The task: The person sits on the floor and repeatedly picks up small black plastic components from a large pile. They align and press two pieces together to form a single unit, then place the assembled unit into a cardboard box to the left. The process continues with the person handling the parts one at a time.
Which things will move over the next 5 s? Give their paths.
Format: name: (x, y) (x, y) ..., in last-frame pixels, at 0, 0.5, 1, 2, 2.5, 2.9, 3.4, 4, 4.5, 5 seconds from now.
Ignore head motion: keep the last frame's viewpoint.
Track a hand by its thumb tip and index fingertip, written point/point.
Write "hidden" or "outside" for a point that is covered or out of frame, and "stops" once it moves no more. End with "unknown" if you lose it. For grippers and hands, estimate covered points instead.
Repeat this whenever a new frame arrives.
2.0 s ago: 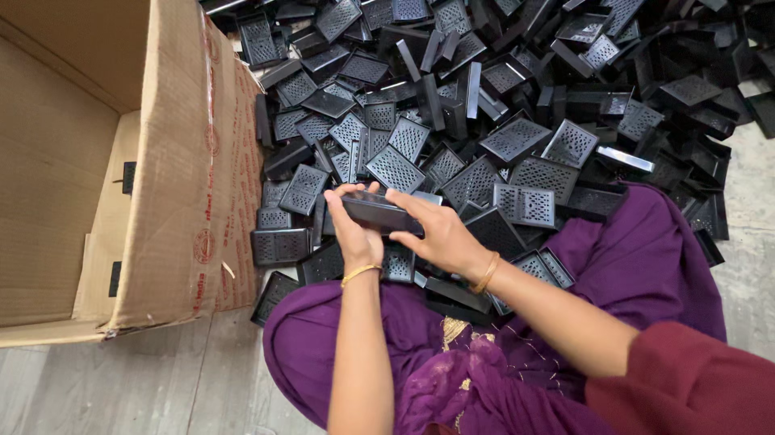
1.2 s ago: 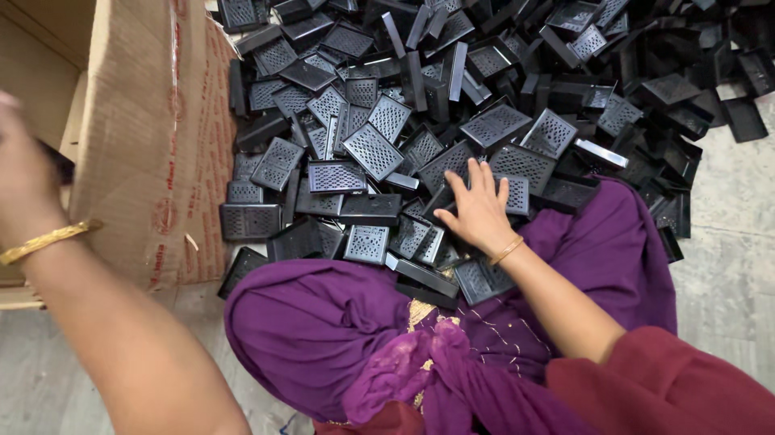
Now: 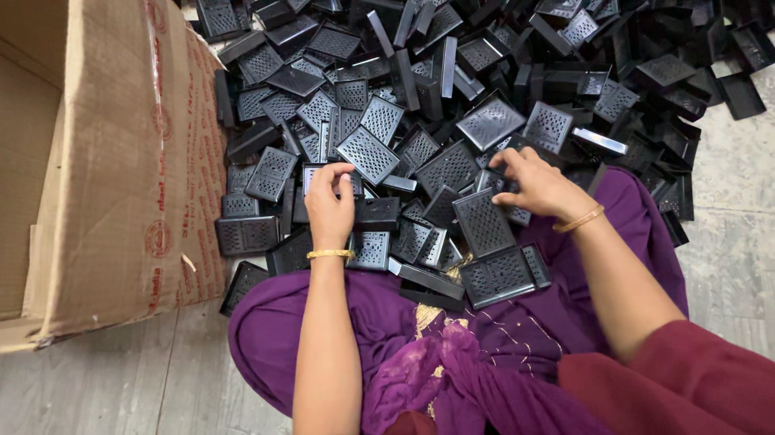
black perforated plastic tray: (448, 169) (442, 173) (413, 192) (397, 179) (402, 172) (25, 98) hidden hidden hidden hidden
black perforated plastic tray: (483, 222) (480, 205) (467, 150) (408, 174) (406, 170) (30, 92) hidden hidden hidden hidden
black perforated plastic tray: (368, 156) (368, 156) (368, 156) (368, 156) (368, 156) (368, 156) (368, 156) (345, 154) (365, 182) (380, 187)
black perforated plastic tray: (328, 180) (328, 180) (328, 180) (328, 180) (328, 180) (328, 180) (329, 181) (389, 163) (395, 183) (394, 188)
left hand: (344, 177)/(348, 168) (416, 189)/(416, 181) (386, 173)/(384, 163) (376, 171)/(376, 143) (372, 171)/(382, 149) (110, 162)/(86, 138) (195, 154)/(200, 141) (361, 167)/(339, 161) (337, 172)/(356, 143) (359, 176)/(383, 147)
right hand: (497, 203)/(492, 166) (504, 207)/(479, 169) (462, 192)/(474, 125) (415, 215)/(412, 158) (435, 196)/(426, 161) (445, 173)/(438, 138) (342, 199)/(334, 178) (393, 171)/(401, 118) (387, 202)/(398, 156) (384, 205)/(403, 161)

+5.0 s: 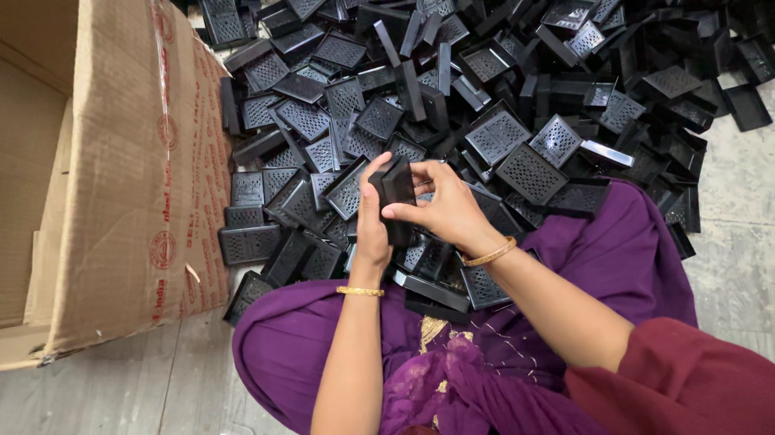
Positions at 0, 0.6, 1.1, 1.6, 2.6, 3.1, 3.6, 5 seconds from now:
black perforated plastic tray: (398, 198) (394, 199) (383, 194) hidden hidden hidden hidden hidden
black perforated plastic tray: hidden hidden hidden (355, 188) (365, 191) (390, 193) (398, 190) hidden
left hand: (364, 185)/(388, 156) (360, 181)/(365, 156) (353, 182)/(355, 167) unknown
right hand: (388, 214)/(408, 170) (394, 206)/(404, 171) (411, 216)/(401, 185) (431, 189)/(427, 164) (413, 185)/(408, 173) (419, 207)/(411, 169) (424, 222)/(410, 162) (433, 181)/(428, 156)

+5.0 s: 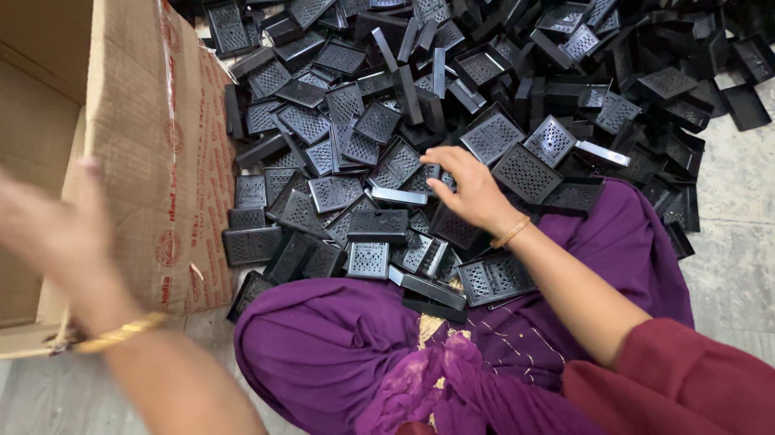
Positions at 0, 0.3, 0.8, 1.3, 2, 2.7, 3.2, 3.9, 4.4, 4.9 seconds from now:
black perforated plastic tray: (378, 225) (388, 223) (340, 163) (368, 177) (387, 202) (477, 214) outside hidden hidden hidden
black perforated plastic tray: hidden hidden hidden (448, 166) (424, 170) (471, 155) outside hidden hidden hidden
black perforated plastic tray: hidden hidden hidden hidden hidden hidden (474, 215) (429, 187) (449, 212) (453, 214)
black perforated plastic tray: hidden hidden hidden hidden hidden hidden hidden (508, 217) (479, 219) (460, 208)
right hand: (431, 183)/(426, 158) (434, 190)/(431, 178) (442, 214)/(443, 204) (467, 153)/(474, 129) (409, 196)/(432, 148) (502, 262)/(487, 201) outside (497, 243)/(507, 172) (472, 247)/(467, 187) (467, 246)/(471, 183)

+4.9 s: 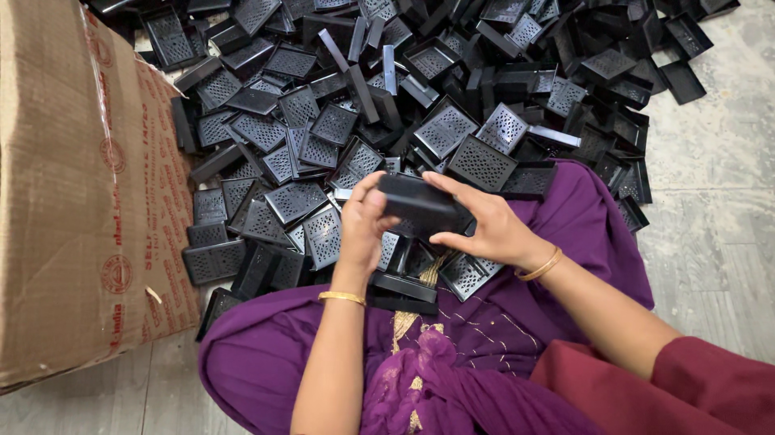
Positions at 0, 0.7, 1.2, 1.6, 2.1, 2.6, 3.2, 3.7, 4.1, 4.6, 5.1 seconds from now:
black perforated plastic tray: (420, 209) (192, 134) hidden hidden hidden hidden hidden hidden hidden hidden hidden
black perforated plastic tray: (426, 203) (198, 128) hidden hidden hidden hidden hidden hidden hidden hidden hidden
black perforated plastic tray: hidden (407, 203) (407, 203) (400, 201) (361, 196) (391, 208) (396, 211) (402, 217) (407, 208) (364, 173) hidden
black perforated plastic tray: hidden (446, 221) (435, 219) (435, 200) (424, 196) (423, 204) (421, 209) (421, 216) (411, 205) (368, 168) hidden
left hand: (383, 197)/(386, 175) (215, 174)/(140, 140) (38, 233)/(20, 210) (384, 222)/(387, 216) (336, 190)/(322, 168) (406, 242)/(383, 173) (409, 243)/(386, 169) (413, 246)/(396, 181) (373, 208)/(384, 190) (351, 202)/(336, 172) outside
right hand: (436, 240)/(433, 177) (462, 191)/(464, 153) (445, 237)/(425, 226) (449, 221)/(425, 200) (441, 233)/(428, 185) (427, 231)/(414, 178) (431, 236)/(412, 180) (428, 244)/(406, 190) (437, 216)/(420, 187) (431, 213)/(422, 168) (413, 211)/(401, 198)

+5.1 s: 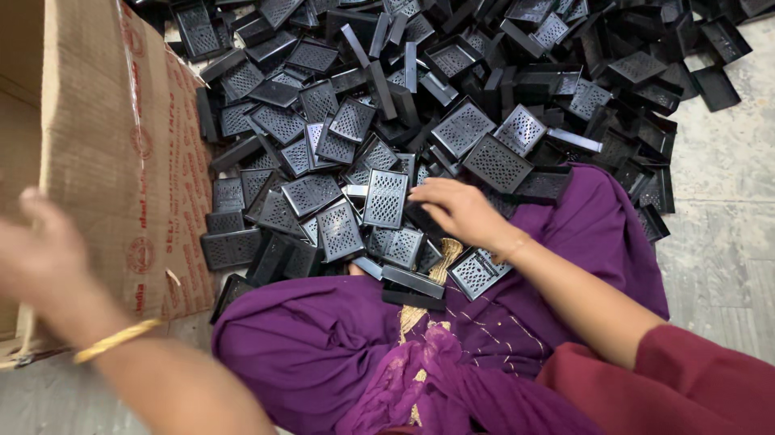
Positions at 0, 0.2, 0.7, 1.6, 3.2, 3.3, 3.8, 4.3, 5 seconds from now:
black perforated plastic tray: (339, 231) (339, 231) (344, 225) (371, 208) (382, 198) (385, 196) (87, 134) hidden hidden
black perforated plastic tray: (386, 198) (384, 198) (431, 162) (389, 196) (387, 195) (390, 192) (94, 128) hidden hidden
black perforated plastic tray: hidden hidden hidden hidden hidden hidden (346, 231) (346, 231) (308, 197)
black perforated plastic tray: hidden hidden hidden hidden hidden hidden (434, 200) (421, 194) (365, 210)
left hand: (26, 198)/(13, 195) (300, 182)/(282, 177) (388, 224)/(364, 193) (349, 176)/(379, 157) (341, 181)/(359, 180) (346, 181)/(363, 180) (169, 142)/(144, 146) unknown
right hand: (426, 209)/(415, 195) (409, 211)/(389, 196) (425, 186)/(440, 136) (380, 207)/(388, 175) (406, 214)/(402, 186) (409, 213)/(406, 185) (445, 185)/(440, 145) (431, 219)/(412, 172) (375, 208)/(379, 195)

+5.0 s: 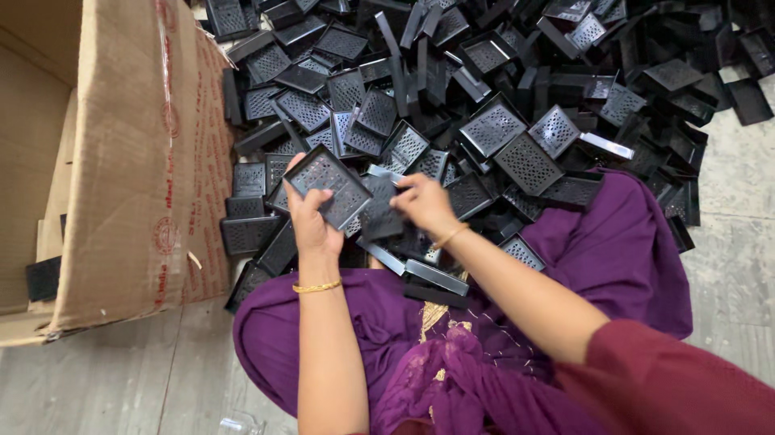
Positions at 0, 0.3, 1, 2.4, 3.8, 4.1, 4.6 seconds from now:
black perforated plastic tray: (327, 187) (372, 206) (388, 203) hidden hidden hidden hidden
black perforated plastic tray: (381, 204) (392, 179) (398, 198) hidden hidden hidden hidden
black perforated plastic tray: hidden hidden hidden (360, 215) (369, 189) (365, 181) (360, 190)
left hand: (325, 190)/(305, 156) (344, 165)/(376, 156) (364, 172)/(389, 150) (63, 186)/(44, 162) (365, 186)/(352, 149) (332, 166)/(342, 145) (314, 169)/(344, 154)
right hand: (391, 203)/(396, 189) (394, 207)/(399, 193) (393, 214)/(403, 181) (444, 189)/(441, 172) (480, 196)/(480, 179) (477, 206)/(475, 189) (517, 207)/(518, 190)

